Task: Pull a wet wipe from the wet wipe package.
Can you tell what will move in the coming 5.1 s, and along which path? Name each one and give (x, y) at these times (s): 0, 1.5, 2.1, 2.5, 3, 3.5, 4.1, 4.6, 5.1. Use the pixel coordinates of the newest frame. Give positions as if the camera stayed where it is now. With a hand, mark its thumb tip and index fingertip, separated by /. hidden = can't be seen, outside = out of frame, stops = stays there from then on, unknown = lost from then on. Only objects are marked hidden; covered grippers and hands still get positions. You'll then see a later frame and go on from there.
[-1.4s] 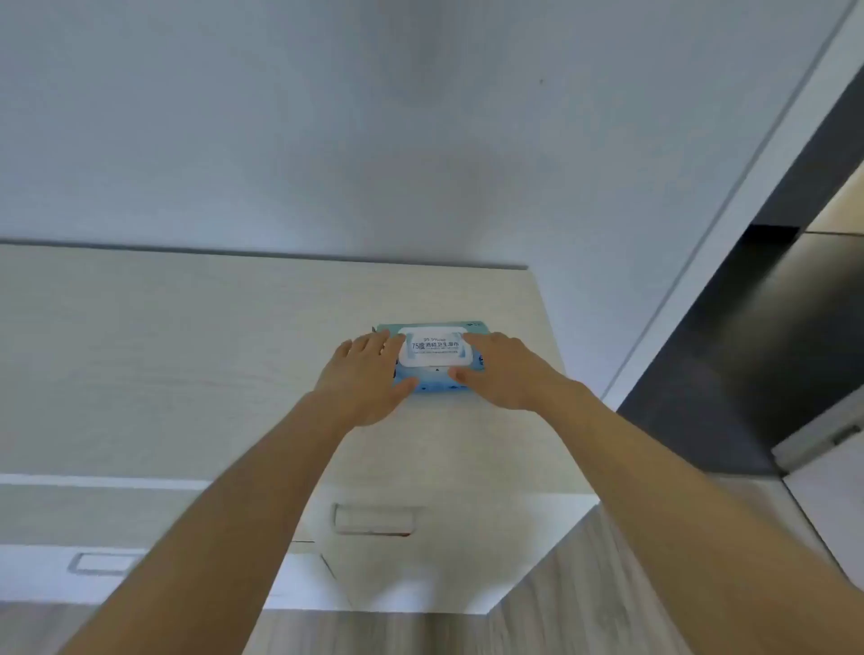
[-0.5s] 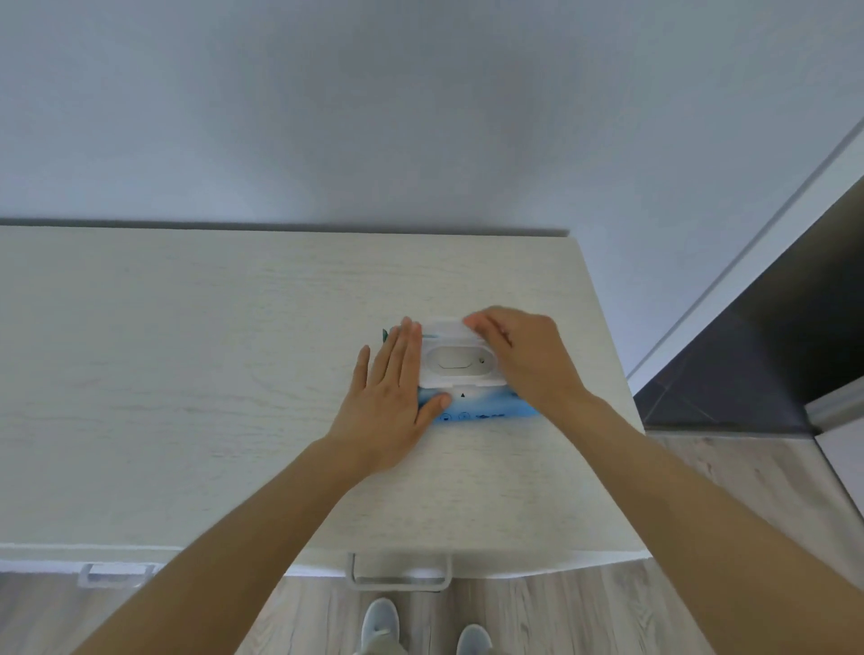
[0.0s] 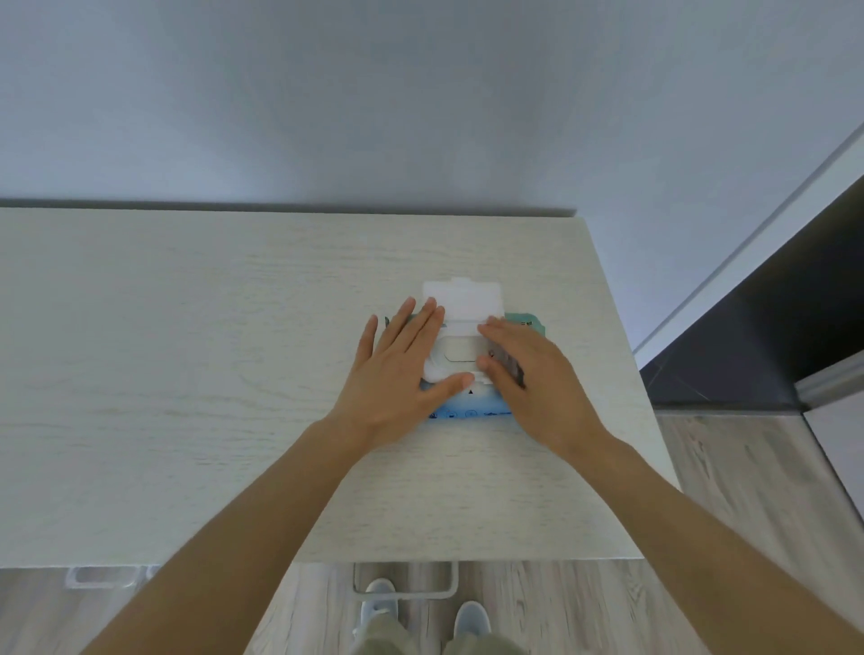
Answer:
white wet wipe: hidden (461, 355) (452, 354) (458, 349) (454, 352) (453, 358) (512, 354) (538, 342) (549, 337)
left hand: (469, 375)/(435, 297) (440, 339)/(442, 286) (456, 375)/(430, 311) (457, 374)/(427, 309) (457, 375)/(428, 311) (459, 378)/(429, 311) (486, 390)/(470, 315) (476, 352)/(483, 328) (492, 304)/(461, 269)
right hand: (482, 360)/(480, 326) (483, 330)/(480, 327) (461, 356)/(462, 354) (479, 338)/(470, 335) (469, 337)/(457, 327) (462, 334)/(462, 318) (539, 339)/(536, 342) (565, 326)/(559, 330) (565, 330)/(558, 329)

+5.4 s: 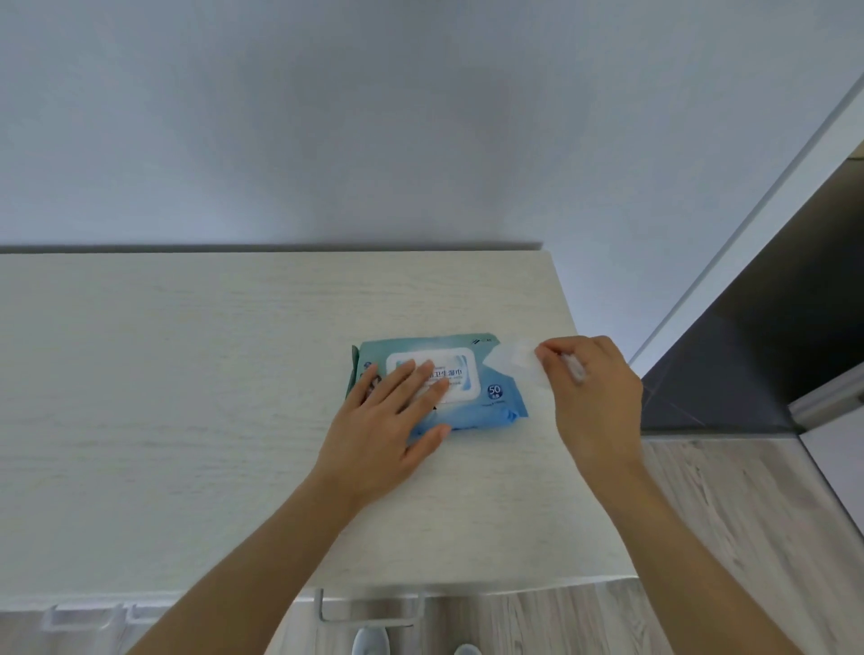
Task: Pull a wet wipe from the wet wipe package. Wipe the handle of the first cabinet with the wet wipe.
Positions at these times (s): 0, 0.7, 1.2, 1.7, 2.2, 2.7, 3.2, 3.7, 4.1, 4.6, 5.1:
blue wet wipe package: (436, 384) (438, 347) stops
white wet wipe: (527, 362) (445, 418) (445, 465) (437, 481) (421, 497) (422, 458) (416, 478) (418, 471) (394, 460) (379, 475) (420, 541)
left hand: (440, 423)/(436, 388) (421, 420)/(408, 423) (435, 473)/(430, 433) (391, 451)/(398, 428) (429, 526)/(414, 427) (381, 453)/(393, 453) (398, 496)/(398, 464) (402, 446)/(404, 442) (398, 461)/(384, 434) (353, 489)/(347, 459) (312, 600)/(302, 530)
right hand: (548, 349)/(541, 346) (464, 420)/(467, 397) (448, 472)/(446, 437) (455, 432)/(459, 441) (432, 496)/(427, 450) (447, 457)/(442, 447) (428, 485)/(423, 451) (432, 447)/(431, 459) (413, 474)/(414, 459) (402, 476)/(400, 458) (412, 522)/(411, 507)

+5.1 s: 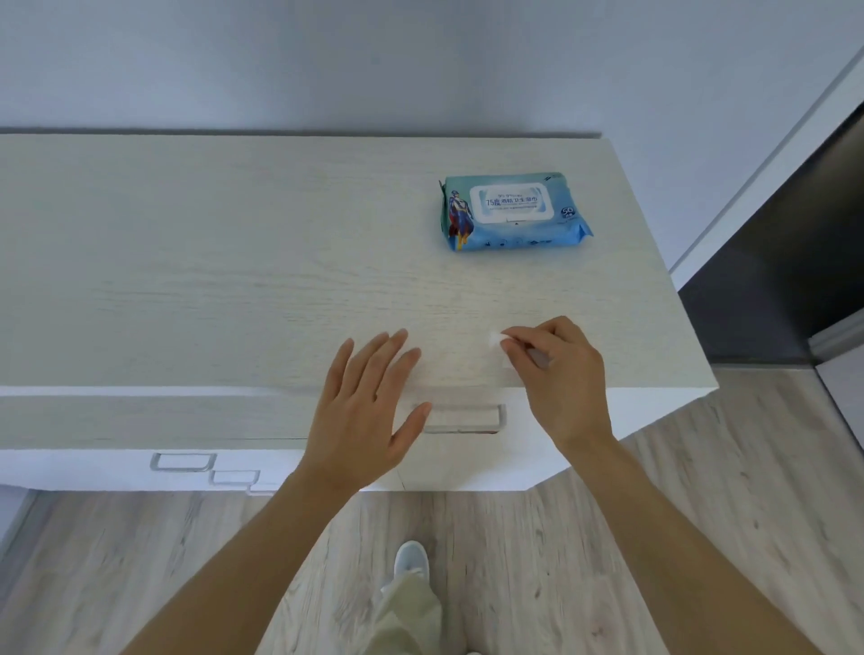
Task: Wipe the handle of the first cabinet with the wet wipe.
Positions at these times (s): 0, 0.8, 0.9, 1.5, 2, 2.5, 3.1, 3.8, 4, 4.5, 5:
white wet wipe: (517, 347) (517, 411) (515, 410) (511, 430) (502, 439) (512, 440) (501, 438) (500, 435) (507, 439) (487, 431) (480, 432)
left hand: (425, 392)/(408, 346) (432, 393)/(379, 355) (439, 390)/(382, 363) (433, 403)/(383, 380) stops
right hand: (506, 339)/(503, 330) (519, 409)/(514, 399) (518, 407)/(517, 406) (517, 421)/(515, 424) (506, 433)/(504, 422) (528, 429)/(525, 433) (514, 428)/(512, 436) (502, 429)/(506, 433) (511, 433)/(515, 440) (491, 431)/(493, 427) (483, 431)/(487, 429)

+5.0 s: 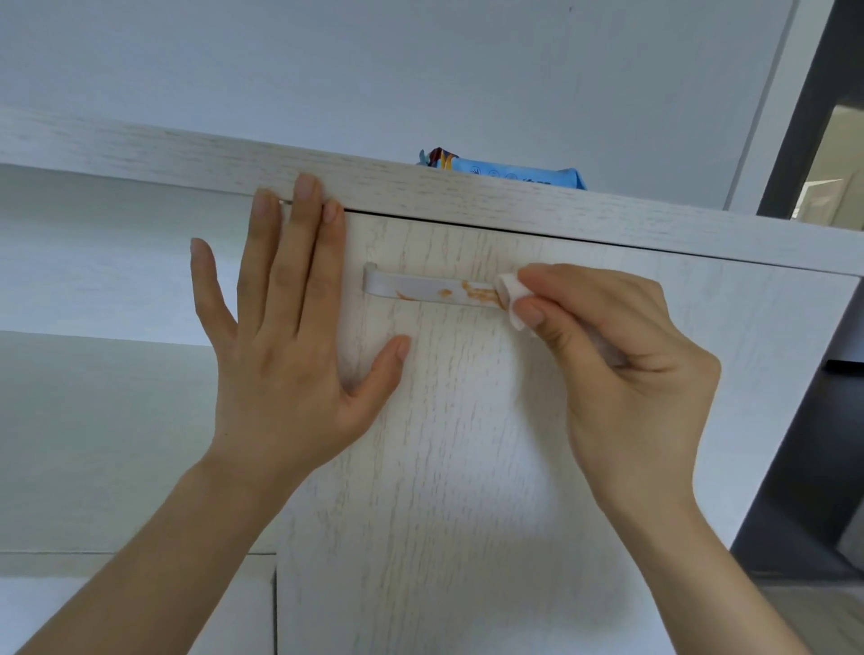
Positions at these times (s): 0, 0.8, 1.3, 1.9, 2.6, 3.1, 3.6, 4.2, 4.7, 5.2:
white wet wipe: (513, 298) (495, 296) (516, 290) (463, 291) (445, 293) (439, 303) (446, 287) (437, 286) (440, 283) (403, 276)
right hand: (517, 302)/(531, 262) (503, 295)/(515, 259) (519, 291)/(528, 259) (473, 291)/(472, 261) (454, 287)/(452, 257) (447, 284)/(436, 268) (458, 281)/(459, 259) (444, 291)/(443, 274) (457, 295)/(465, 274) (422, 280)/(413, 261)

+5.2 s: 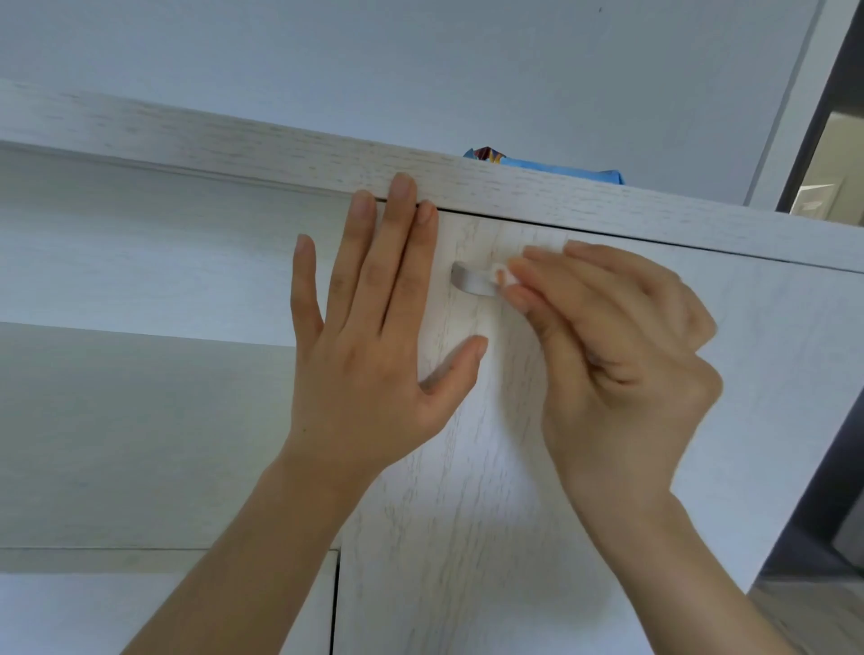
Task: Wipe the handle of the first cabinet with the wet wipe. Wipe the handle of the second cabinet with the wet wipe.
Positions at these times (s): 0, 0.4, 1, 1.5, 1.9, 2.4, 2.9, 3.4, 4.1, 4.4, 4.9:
white wet wipe: (502, 277) (498, 275) (518, 316) (524, 325) (615, 361) (624, 344) (600, 324) (420, 448) (81, 647) outside outside
left hand: (478, 311)/(409, 205) (476, 309)/(406, 204) (468, 314)/(405, 204) (468, 318)/(402, 209) (470, 326)/(393, 208) (470, 324)/(391, 206) (474, 332)/(398, 203) (312, 492)/(286, 400) outside outside outside
right hand: (522, 281)/(513, 262) (508, 281)/(502, 262) (470, 272)/(466, 271) (486, 271)/(490, 277) (644, 287)/(653, 272) (645, 273)/(651, 257) (573, 315)/(610, 276) (391, 439)/(403, 410) (63, 619)/(45, 627) outside outside

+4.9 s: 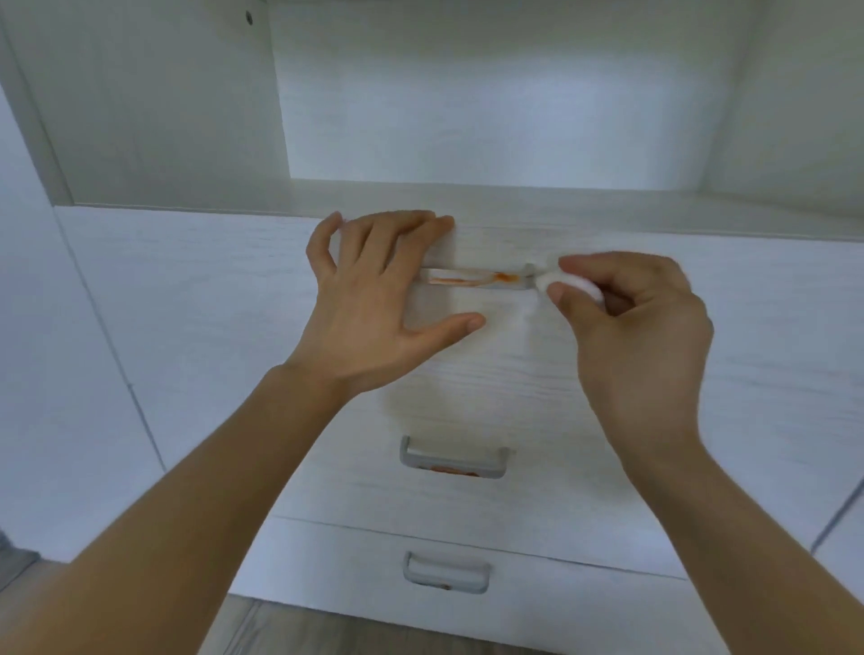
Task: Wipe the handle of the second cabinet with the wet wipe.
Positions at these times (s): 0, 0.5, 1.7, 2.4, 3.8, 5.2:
white wet wipe: (567, 284) (562, 272) (543, 306) (560, 297) (513, 282) (453, 292)
left hand: (480, 307)/(442, 217) (468, 298)/(444, 225) (423, 339)/(375, 237) (440, 328)/(377, 230) (431, 323)/(375, 231) (426, 319)/(339, 239)
right hand: (556, 277)/(565, 250) (574, 259)/(581, 240) (560, 286)/(544, 282) (548, 276)/(573, 247) (513, 289)/(530, 261) (462, 291)/(463, 262)

